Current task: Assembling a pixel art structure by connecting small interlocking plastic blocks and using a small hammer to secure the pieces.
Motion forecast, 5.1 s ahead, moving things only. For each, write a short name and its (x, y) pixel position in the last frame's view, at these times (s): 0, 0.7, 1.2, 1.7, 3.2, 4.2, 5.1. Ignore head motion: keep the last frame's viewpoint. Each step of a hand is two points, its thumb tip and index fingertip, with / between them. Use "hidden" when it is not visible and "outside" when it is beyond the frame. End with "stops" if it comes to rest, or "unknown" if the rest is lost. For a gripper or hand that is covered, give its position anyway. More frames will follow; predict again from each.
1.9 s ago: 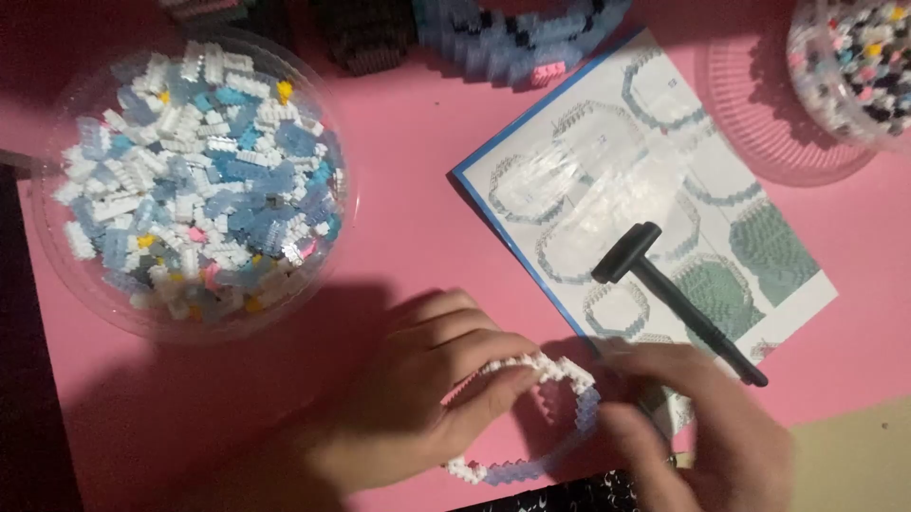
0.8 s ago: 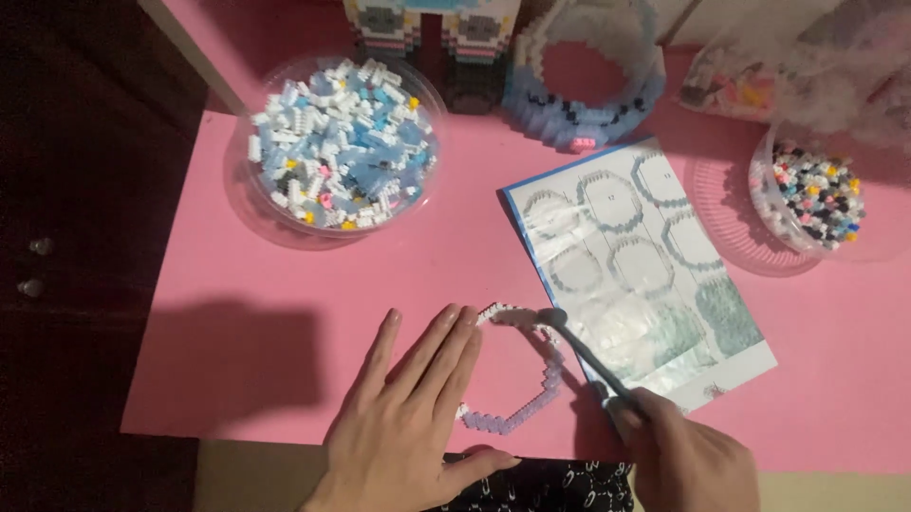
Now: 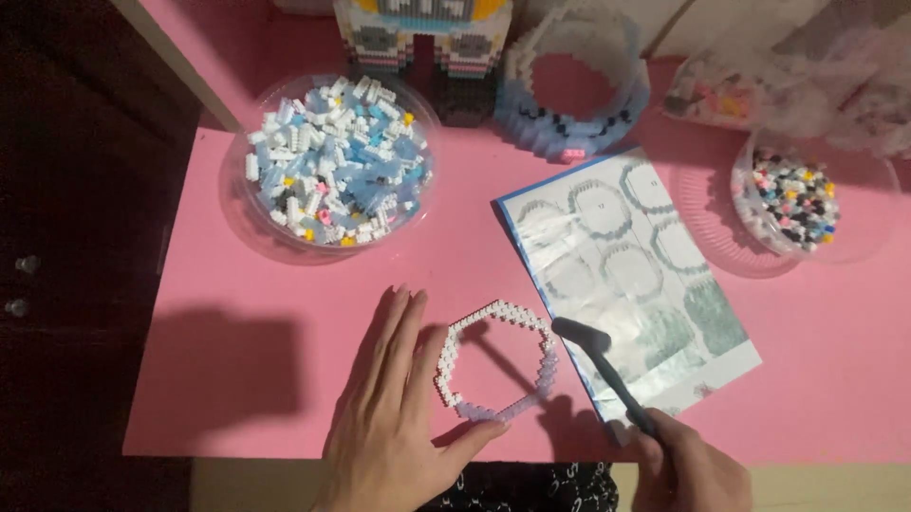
small black hammer: (608, 374) (589, 359) (594, 379) (572, 355) (505, 395) (564, 459) (626, 474)
left hand: (513, 422)/(446, 322) (479, 421)/(469, 309) (485, 417)/(461, 311) (507, 406)/(450, 323) (509, 408)/(426, 307) (514, 426)/(450, 315) (484, 392)/(460, 321)
right hand: (646, 433)/(642, 411) (594, 426)/(611, 387) (601, 414)/(611, 421) (614, 397)/(614, 389) (547, 430)/(553, 421) (612, 506)/(597, 471) outside/(655, 499)

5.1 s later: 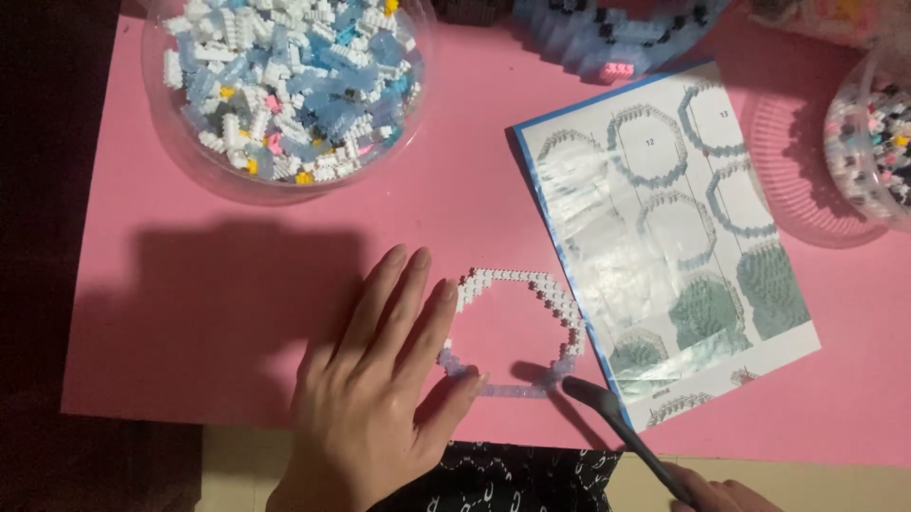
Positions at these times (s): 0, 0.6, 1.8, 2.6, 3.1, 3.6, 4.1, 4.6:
small black hammer: (633, 441) (802, 265) (778, 269) (794, 275) stops
thin white and pale blue block ring: (510, 333) (527, 334) (524, 333) (490, 331) (456, 341) (532, 375) (547, 384) (562, 361)
left hand: (479, 370)/(453, 284) (611, 444)/(551, 250) (720, 382)/(682, 241) (485, 330)/(461, 272) (442, 329)/(440, 338) (521, 369)/(516, 393) (563, 368)/(562, 358) (555, 361)/(546, 352)
right hand: (671, 505)/(661, 466) (833, 333)/(834, 317) (772, 320)/(787, 305) (545, 317)/(536, 289) (529, 324)/(513, 298) (586, 373)/(545, 374) (576, 376)/(556, 391) (585, 360)/(574, 372)

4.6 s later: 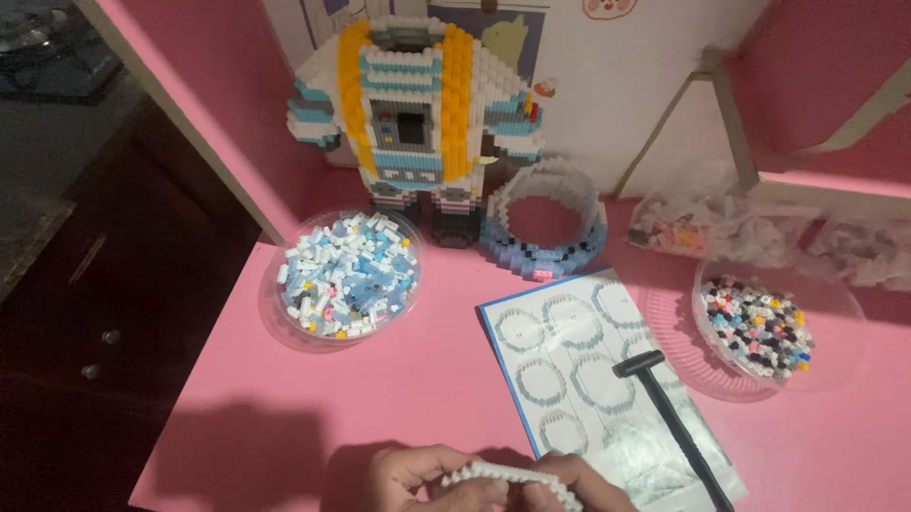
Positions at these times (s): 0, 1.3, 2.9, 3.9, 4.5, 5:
thin white and pale blue block ring: (510, 488) (506, 425) (550, 376) (554, 201) (547, 205) (547, 205)
left hand: (502, 486)/(497, 479) (451, 433)/(471, 441) (457, 484)/(462, 427) (450, 452)/(451, 440) (443, 452)/(448, 441) (440, 454)/(446, 441)
right hand: (525, 485)/(523, 502) (547, 469)/(546, 485) (612, 403)/(620, 425) (613, 204)/(606, 223) (619, 211)/(610, 213) (644, 302)/(646, 325)

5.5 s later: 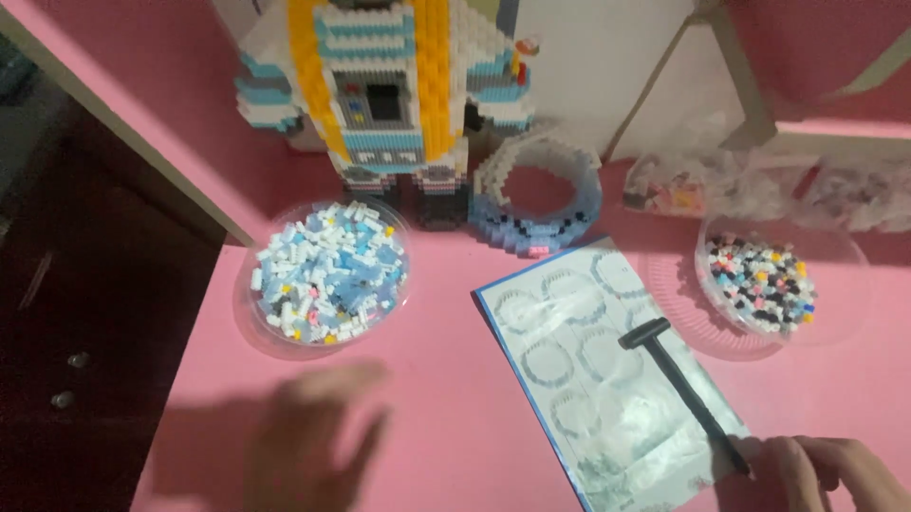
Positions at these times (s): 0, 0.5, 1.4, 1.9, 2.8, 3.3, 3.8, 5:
small translucent blue block: hidden hidden (285, 246) (374, 319) outside (692, 474) (680, 492) (642, 486)
small translucent blue block: hidden hidden hidden hidden hidden (347, 289) (385, 298) (605, 465)
left hand: (381, 417)/(378, 374) (356, 281)/(353, 259) (291, 254)/(287, 243) (332, 397)/(355, 329) (603, 490)/(602, 504) (357, 297)/(349, 283) (381, 296)/(381, 305) (602, 475)/(576, 483)

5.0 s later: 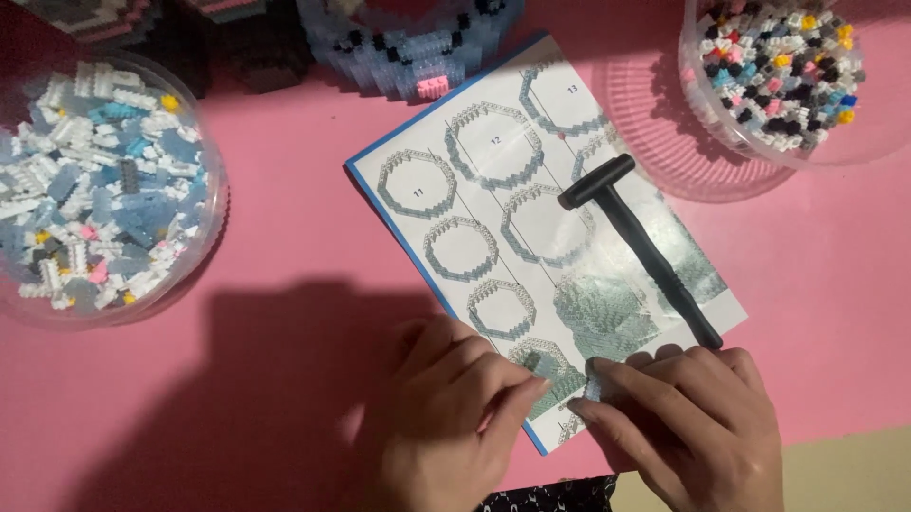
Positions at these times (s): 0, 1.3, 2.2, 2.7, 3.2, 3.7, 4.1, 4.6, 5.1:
small translucent blue block: (592, 381) (573, 387) (568, 390) (547, 389) (545, 395) stops
small translucent blue block: (542, 368) (532, 388) (525, 396) stops
left hand: (538, 383)/(507, 396) (541, 400)/(524, 358) (546, 393)/(516, 368) (549, 409)/(521, 369) (533, 409)/(522, 373) (524, 385)/(523, 369) (527, 387)/(521, 370) (531, 390)/(519, 372) (519, 396)/(522, 373)
right hand: (579, 412)/(596, 367) (567, 426)/(582, 377) (563, 419)/(578, 374) (547, 418)/(553, 377) (547, 420)/(548, 378) (544, 424)/(548, 381) (542, 422)/(545, 381) stops

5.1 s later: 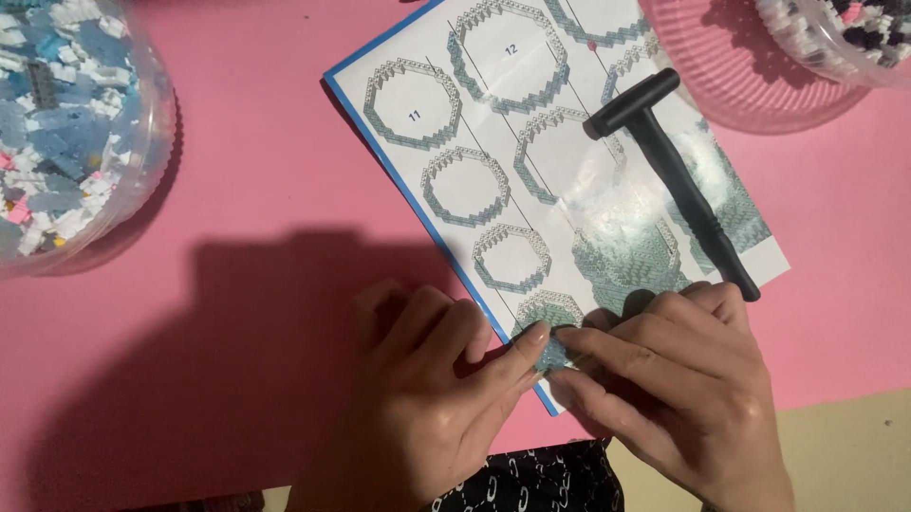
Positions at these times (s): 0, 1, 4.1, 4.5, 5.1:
right hand: (553, 381)/(565, 342) (553, 381)/(562, 340) (711, 202)/(697, 187) unknown

